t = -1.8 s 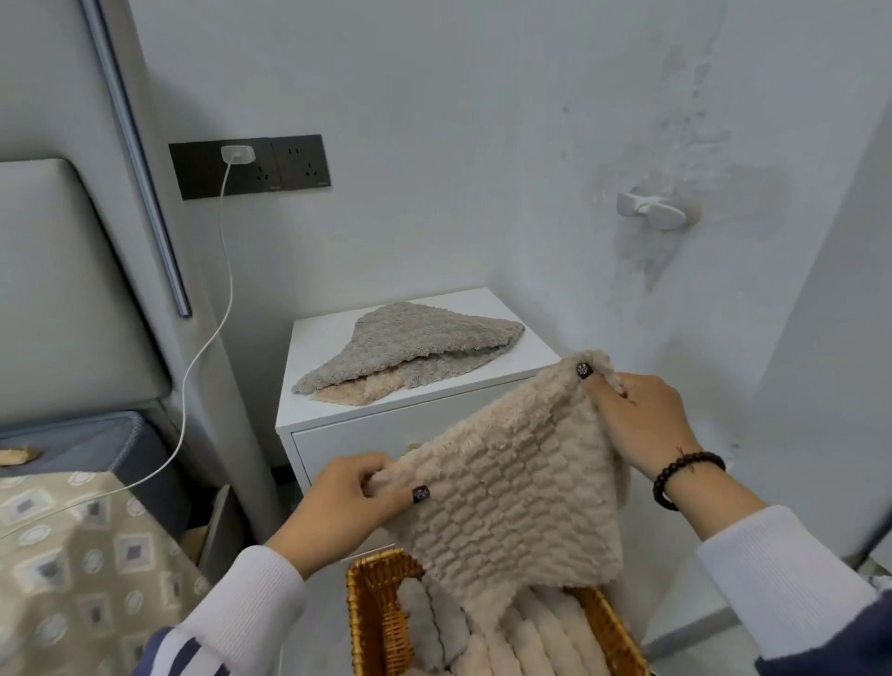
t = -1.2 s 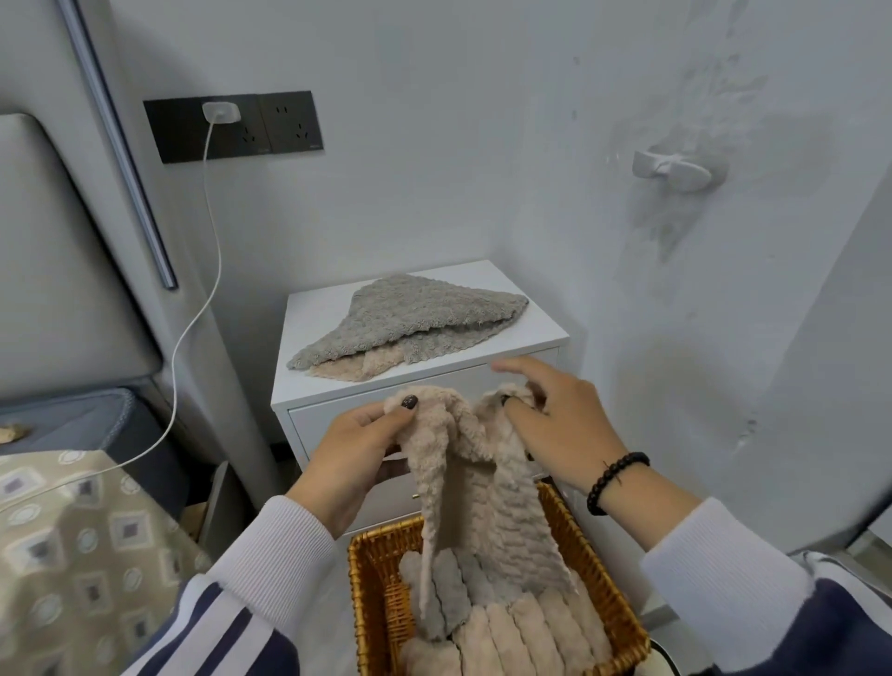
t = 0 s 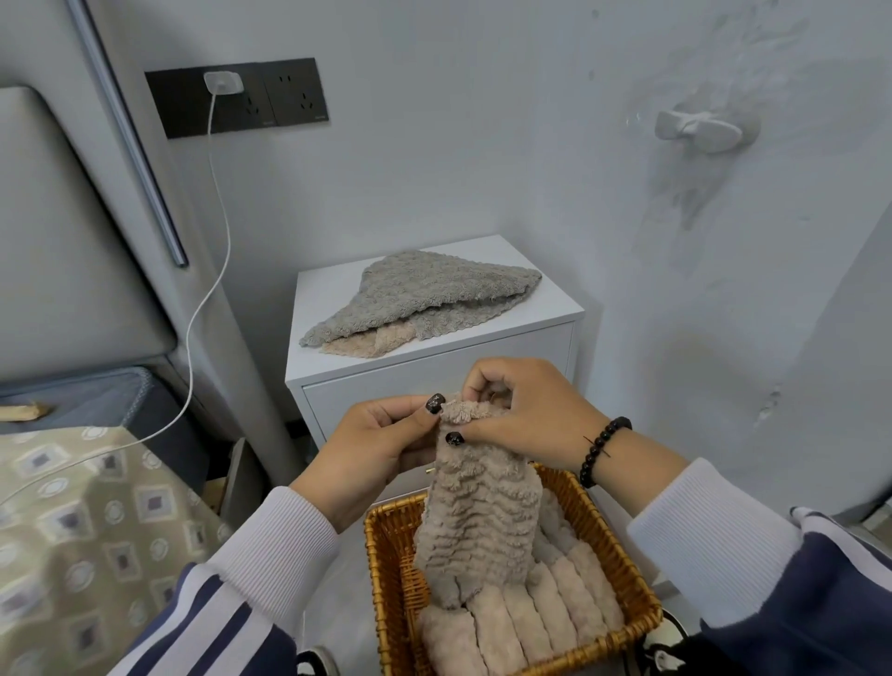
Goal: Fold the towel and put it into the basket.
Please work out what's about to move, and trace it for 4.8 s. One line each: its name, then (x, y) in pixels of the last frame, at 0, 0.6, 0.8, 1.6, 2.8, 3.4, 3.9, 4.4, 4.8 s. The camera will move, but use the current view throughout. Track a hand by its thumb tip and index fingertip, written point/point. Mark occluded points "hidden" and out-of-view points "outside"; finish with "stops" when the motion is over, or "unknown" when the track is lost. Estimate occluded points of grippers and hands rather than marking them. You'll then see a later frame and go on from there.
beige textured towel: (478, 502) (436, 508) (428, 495) (492, 487) (443, 432) (466, 441) (460, 437) (453, 426) (463, 433)
left hand: (435, 411)/(460, 405) (423, 410)/(430, 406) (409, 408)/(412, 402) (459, 467)/(453, 403) (359, 359)/(366, 369) (435, 403)/(450, 391) (450, 413)/(440, 374) (412, 405)/(414, 394) (457, 440)/(447, 439)
right hand: (449, 427)/(464, 410) (439, 452)/(495, 449) (467, 441)/(518, 444) (473, 431)/(468, 375) (531, 416)/(526, 395) (478, 399)/(480, 397) (485, 361)/(499, 330) (467, 407)/(472, 403) (478, 415)/(491, 384)

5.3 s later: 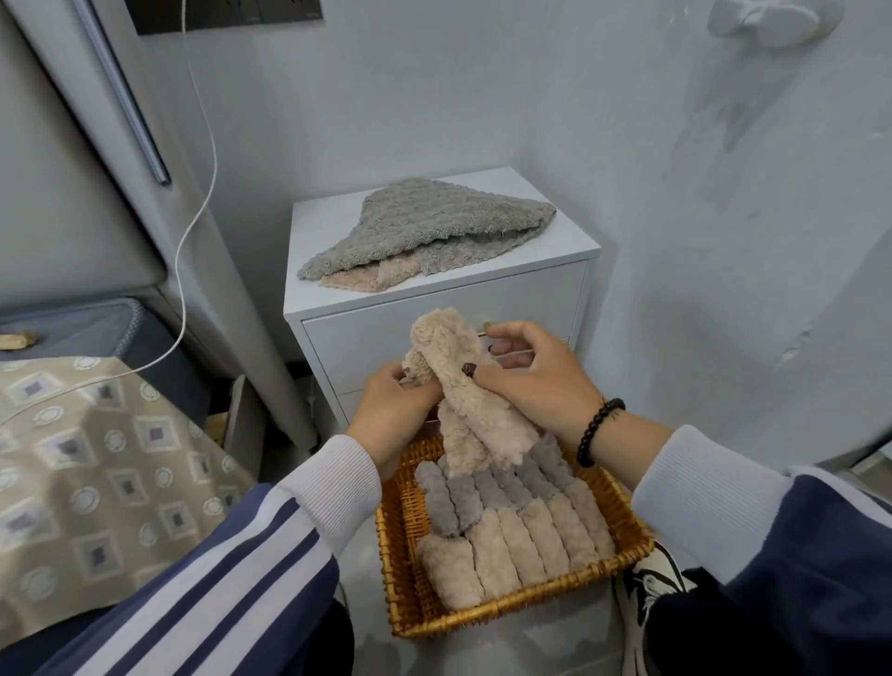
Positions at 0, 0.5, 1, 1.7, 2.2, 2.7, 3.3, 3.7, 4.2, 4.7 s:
beige textured towel: (467, 390) (444, 458) (402, 471) (424, 540) (430, 570) (443, 595) (425, 561) (428, 562) (434, 573) (417, 557)
left hand: (458, 374)/(449, 368) (416, 468)/(414, 464) (414, 471)/(393, 465) (426, 523)/(398, 500) (426, 554)/(430, 537) (442, 553)/(427, 528) (445, 580)/(428, 513) (462, 596)/(423, 513) (444, 559)/(404, 500) (431, 453)/(394, 392)
right hand: (467, 363)/(480, 337) (437, 476)/(455, 457) (388, 540)/(409, 474) (448, 572)/(449, 541) (474, 556)/(478, 550) (464, 575)/(468, 550) (476, 586)/(452, 541) (457, 596)/(446, 538) (480, 546)/(474, 485) (467, 448)/(472, 413)

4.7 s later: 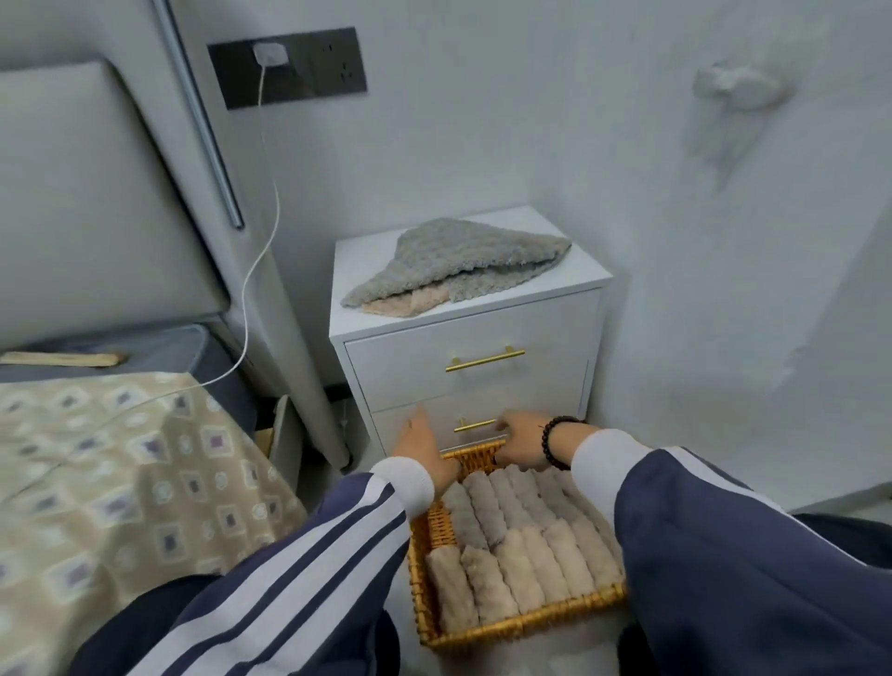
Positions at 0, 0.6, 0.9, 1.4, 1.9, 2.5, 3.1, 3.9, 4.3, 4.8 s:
gray textured towel: (453, 252) (453, 252) (443, 252) (435, 249) (475, 311) (473, 350) (473, 390) (508, 423) (513, 402) (483, 441)
left hand: (458, 459)/(424, 405) (404, 321)/(400, 298) (422, 305)/(423, 293) (424, 313)/(428, 292) (439, 282)/(413, 245) (462, 374)/(462, 321) (419, 352)/(422, 342) (429, 407)/(416, 406) (399, 391)/(405, 387) (440, 354)/(446, 363)
right hand: (490, 457)/(495, 426) (477, 334)/(472, 328) (459, 286)/(447, 277) (460, 243)/(450, 233) (469, 241)/(470, 232) (469, 317)/(473, 314) (490, 296)/(522, 335) (545, 309)/(538, 306) (601, 274)/(627, 293) (545, 331)/(522, 304)

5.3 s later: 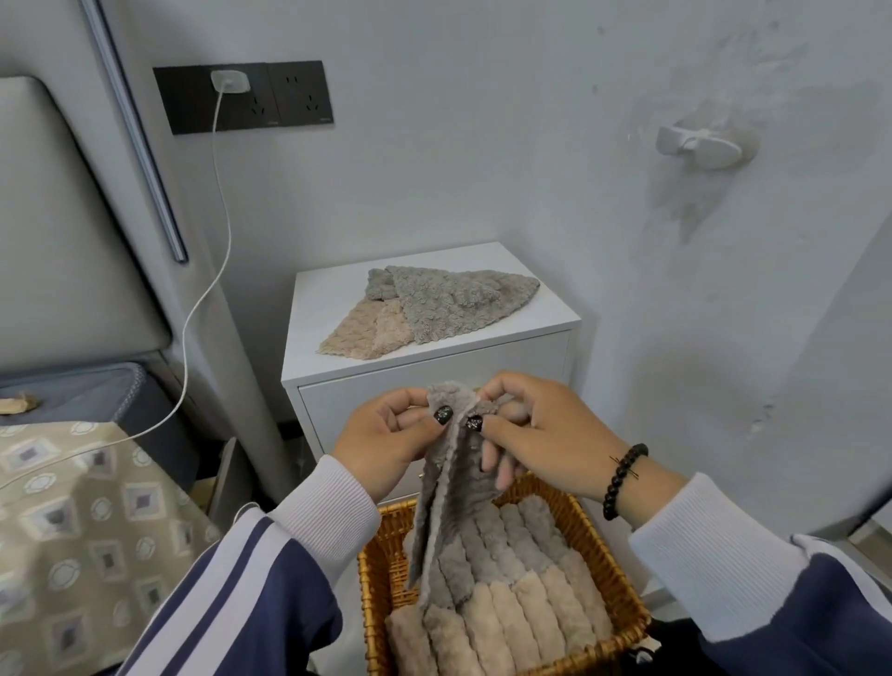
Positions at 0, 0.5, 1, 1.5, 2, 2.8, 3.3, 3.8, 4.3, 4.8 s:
gray textured towel: (453, 481) (492, 518) (419, 481) (396, 497) (427, 490) (401, 473) (438, 443) (458, 462) (455, 474) (448, 412)
left hand: (438, 423)/(445, 408) (488, 455)/(484, 413) (383, 425)/(390, 400) (359, 431)/(385, 414) (355, 435)/(370, 401) (301, 372)/(308, 375) (313, 382)/(319, 397) (424, 400)/(424, 416) (452, 391)/(455, 401) (407, 378)/(419, 363)
right hand: (478, 418)/(471, 411) (471, 412)/(512, 418) (500, 432)/(513, 440) (492, 401)/(483, 380) (456, 421)/(452, 403) (464, 481)/(483, 484) (540, 387)/(563, 408) (482, 405)/(483, 371) (472, 420)/(460, 343) (485, 396)/(520, 357)

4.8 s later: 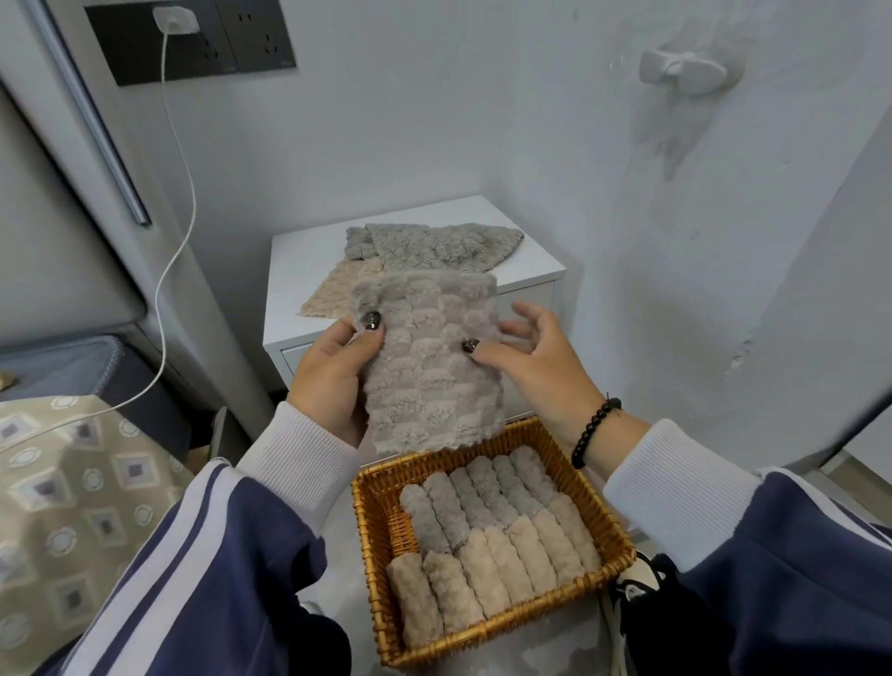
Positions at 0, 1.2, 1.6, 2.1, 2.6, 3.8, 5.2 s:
gray textured towel: (429, 362) (473, 385) (444, 392) (384, 455) (385, 491) (415, 507) (405, 524)
left hand: (386, 330)/(397, 315) (432, 391)/(434, 359) (367, 443)/(392, 377) (357, 452)/(354, 432) (357, 483)/(368, 452) (389, 495)/(398, 473) (472, 569)/(414, 563)
right hand: (466, 344)/(501, 305) (520, 383)/(494, 364) (511, 398)/(477, 361) (408, 448)/(420, 436) (397, 512)/(392, 480) (410, 529)/(413, 515) (398, 556)/(386, 536)

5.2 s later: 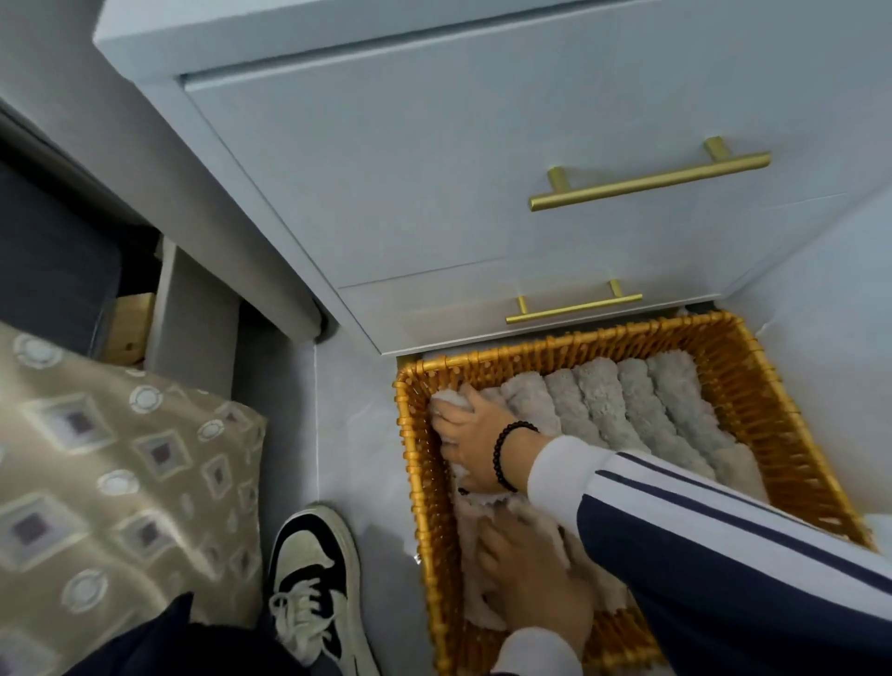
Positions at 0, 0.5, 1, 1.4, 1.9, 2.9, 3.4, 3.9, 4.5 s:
gray textured towel: (467, 432) (471, 451) (477, 481) (477, 481) (477, 481) (477, 481) (477, 481) (477, 481) hidden
gray textured towel: outside outside outside outside outside outside outside outside (700, 357)

